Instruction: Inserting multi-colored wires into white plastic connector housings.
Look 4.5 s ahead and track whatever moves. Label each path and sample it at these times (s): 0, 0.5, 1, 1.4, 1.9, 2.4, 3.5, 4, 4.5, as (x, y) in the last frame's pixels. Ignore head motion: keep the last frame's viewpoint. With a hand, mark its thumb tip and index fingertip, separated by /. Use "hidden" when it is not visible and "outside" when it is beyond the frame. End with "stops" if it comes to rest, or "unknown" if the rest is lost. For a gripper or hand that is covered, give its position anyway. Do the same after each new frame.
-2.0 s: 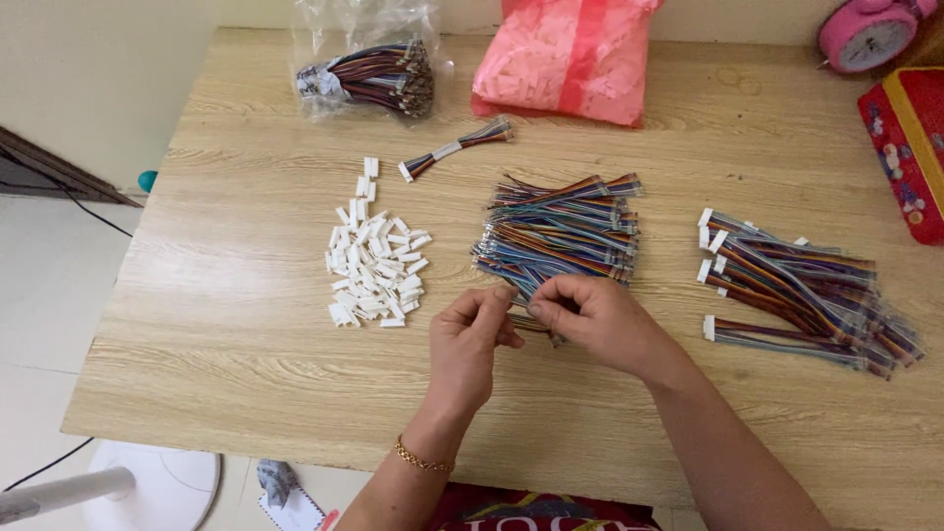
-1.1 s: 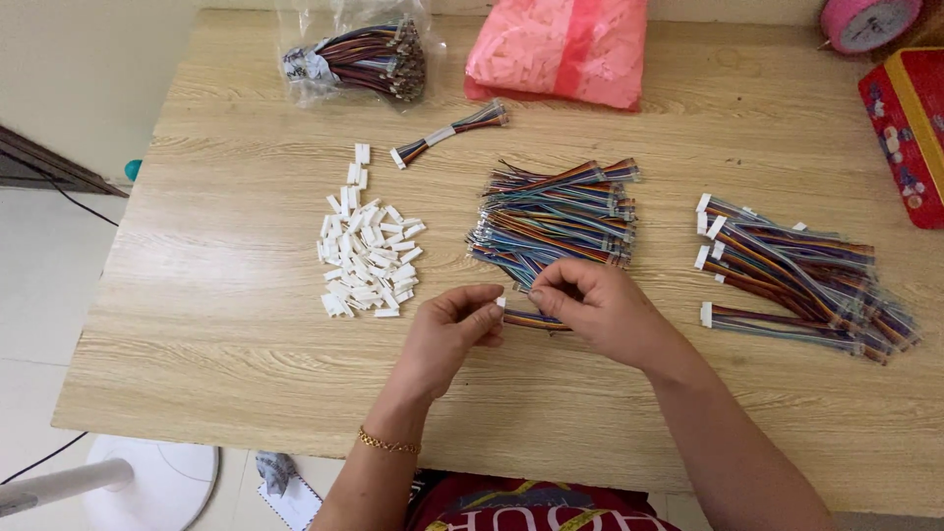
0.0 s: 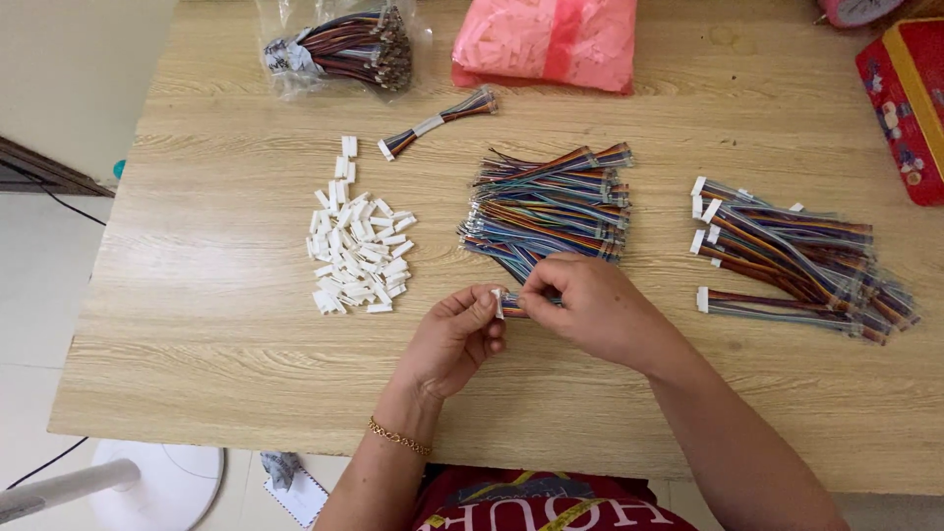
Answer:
multi-colored wire harness with white connector: (513, 304) (513, 303) (516, 301) (515, 301) (514, 300) (516, 300) (531, 313) (546, 363) (539, 336)
left hand: (488, 294)/(501, 294) (491, 292)/(502, 306) (489, 291)/(497, 303) (491, 290)/(502, 300) (491, 291)/(506, 296) (494, 291)/(507, 297) (511, 304)/(522, 301) (524, 352)/(535, 345) (518, 328)/(531, 321)
right hand: (523, 303)/(532, 297) (524, 302)/(537, 296) (526, 302)/(536, 299) (526, 300)/(535, 296) (526, 299)/(538, 295) (527, 298)/(537, 296) (540, 310)/(548, 310) (551, 376)/(565, 361) (542, 336)/(552, 332)

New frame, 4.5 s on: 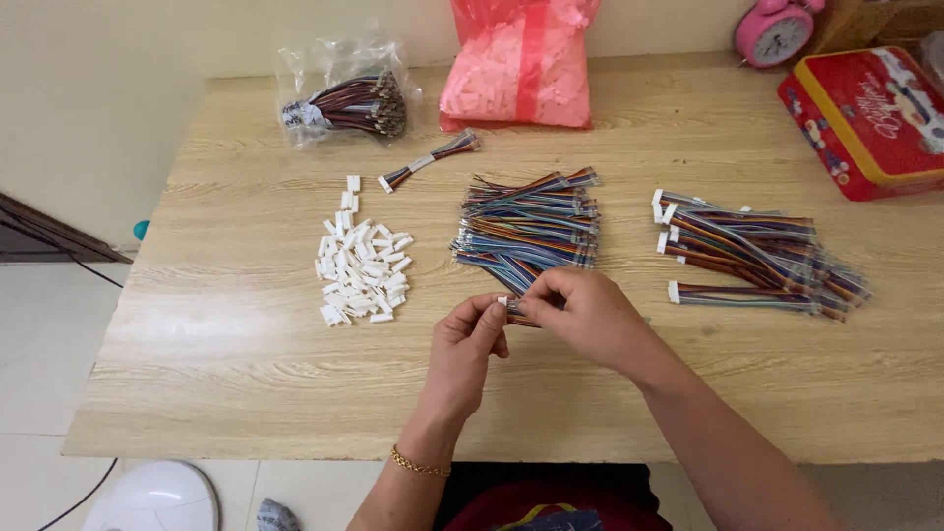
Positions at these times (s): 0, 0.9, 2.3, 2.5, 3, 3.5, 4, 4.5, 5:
multi-colored wire harness with white connector: (521, 313) (514, 290) (509, 297) (518, 299) (681, 197) hidden hidden hidden hidden
multi-colored wire set with loose ends: hidden hidden hidden hidden hidden (535, 182) (516, 171) (473, 153) (448, 168)
left hand: (502, 307)/(514, 303) (499, 288)/(506, 285) (494, 293)/(503, 289) (496, 292)/(507, 288) (472, 296)/(473, 279) (491, 318)/(496, 303) (509, 308)/(515, 294) (524, 312)/(533, 299) (600, 277)/(585, 233)
right hand: (523, 308)/(532, 307) (513, 285)/(523, 285) (504, 292)/(515, 291) (517, 291)/(523, 295) (670, 198)/(682, 171) (566, 179)/(547, 167) (560, 151)/(554, 137) (537, 137)/(531, 127) (511, 146)/(496, 127)

